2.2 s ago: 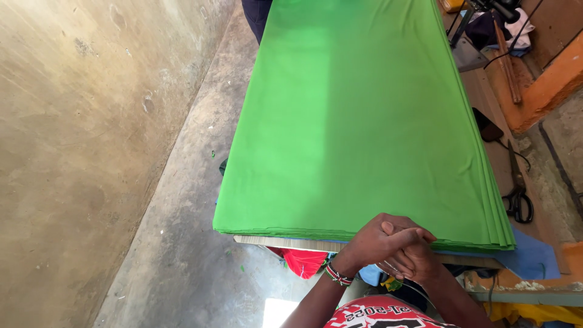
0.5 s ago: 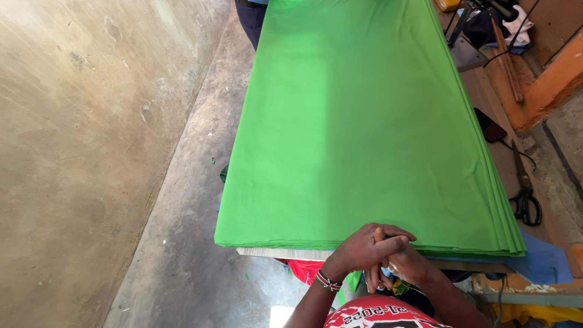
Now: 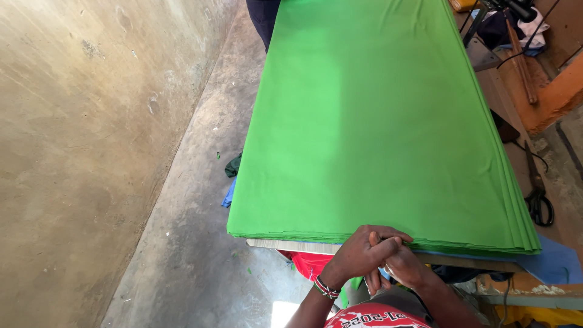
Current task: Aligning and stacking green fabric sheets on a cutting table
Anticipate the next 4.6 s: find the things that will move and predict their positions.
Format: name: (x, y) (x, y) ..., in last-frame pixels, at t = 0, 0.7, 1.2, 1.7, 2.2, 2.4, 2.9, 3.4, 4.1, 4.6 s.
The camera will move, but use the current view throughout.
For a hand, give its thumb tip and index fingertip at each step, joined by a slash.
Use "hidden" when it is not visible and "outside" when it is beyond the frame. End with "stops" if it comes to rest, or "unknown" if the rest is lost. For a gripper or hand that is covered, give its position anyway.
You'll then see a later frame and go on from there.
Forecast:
green fabric sheet: hidden hidden (231, 50) (231, 50) (231, 50) (231, 50) (231, 50) (257, 121) (175, 195) (188, 210)
left hand: (397, 241)/(410, 246) (346, 208)/(359, 203) (260, 226)/(276, 222) (185, 258)/(209, 255) (175, 254)/(195, 252) (158, 232)/(176, 233) (81, 175)/(114, 167) (161, 224)/(158, 214) outside/(9, 274) outside
right hand: (371, 236)/(376, 284) (325, 217)/(340, 250) (267, 232)/(270, 252) (201, 253)/(202, 289) (177, 272)/(182, 291) (174, 272)/(178, 276) (189, 204)/(193, 192) (187, 191)/(200, 186) (186, 309)/(191, 304) outside/(220, 323)

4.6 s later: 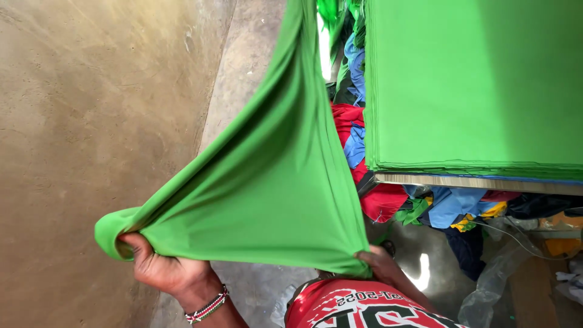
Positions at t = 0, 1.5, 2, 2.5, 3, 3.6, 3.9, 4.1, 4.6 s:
green fabric sheet: (278, 150) (332, 106) (310, 72) (333, 87) (330, 93) (331, 73) (330, 91) (331, 133) (334, 155)
left hand: (127, 234)/(139, 214) (321, 171)/(323, 170) (293, 170)/(290, 170) (306, 189)/(304, 185) (337, 194)/(337, 200) (346, 213)/(344, 227) (344, 216)/(337, 233) (340, 222)/(342, 227) (334, 230)/(338, 224)
right hand: (355, 255)/(353, 251) (341, 189)/(357, 193) (388, 190)/(388, 188) (388, 195)/(387, 197) (375, 211)/(374, 211) (354, 231)/(355, 226) (351, 233)/(356, 233) (348, 237)/(350, 231) (340, 245)/(340, 239)

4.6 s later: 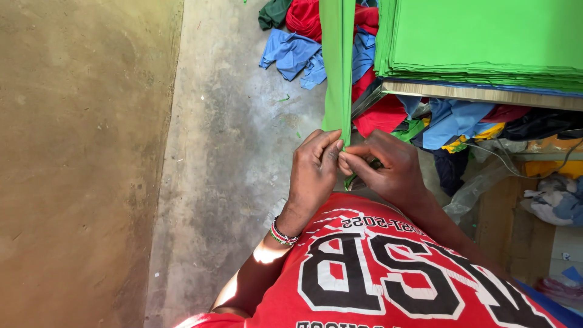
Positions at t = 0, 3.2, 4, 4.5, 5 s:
green fabric sheet: (337, 64) outside outside outside outside
left hand: (339, 140)/(344, 133) (357, 4)/(349, 10) (381, 52)/(381, 58) (378, 64)/(378, 69) (381, 63)/(381, 70)
right hand: (346, 155)/(346, 148) outside outside outside outside

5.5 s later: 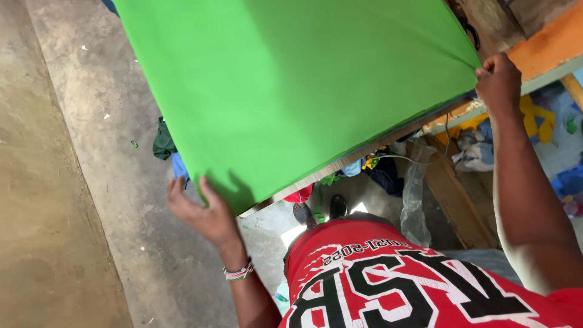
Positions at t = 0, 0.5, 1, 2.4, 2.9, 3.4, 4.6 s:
green fabric sheet: (282, 77) (269, 53) (294, 2) outside outside outside outside
left hand: (199, 179)/(182, 177) (274, 150)/(245, 131) (430, 67)/(422, 65) (501, 36)/(475, 53) (466, 50)/(437, 65) (465, 47)/(440, 63) (468, 51)/(440, 62)
right hand: (478, 71)/(485, 69) (480, 71)/(487, 69) (479, 66)/(480, 59) (474, 68)/(472, 67) (489, 42)/(482, 43) (477, 48)/(476, 49) (484, 49)/(481, 44)

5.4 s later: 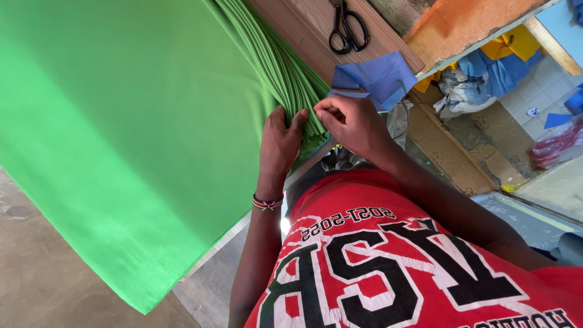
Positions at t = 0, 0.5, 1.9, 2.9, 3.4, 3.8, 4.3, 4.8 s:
green fabric sheet: (132, 132) (134, 135) (132, 139) (128, 143) stops
left hand: (303, 110)/(291, 127) (303, 111)/(291, 128) (299, 112)/(289, 130) (306, 115)/(292, 133) (296, 119)/(286, 134) (297, 118)/(285, 136) (296, 120)/(289, 136) (291, 122)/(290, 129)
right hand: (320, 111)/(318, 107) (315, 113)/(316, 110) (318, 115)/(315, 109) (317, 116)/(315, 103) (316, 116)/(317, 103) (311, 118)/(311, 110) (306, 117)/(307, 112) (305, 120)/(305, 114)

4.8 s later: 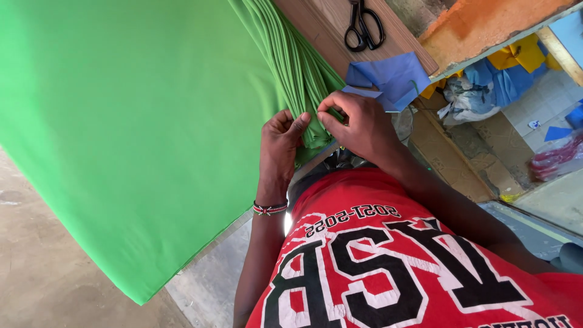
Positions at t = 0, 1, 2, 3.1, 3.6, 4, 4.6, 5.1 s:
green fabric sheet: (137, 126) (135, 126) (136, 130) (136, 133) (136, 135) stops

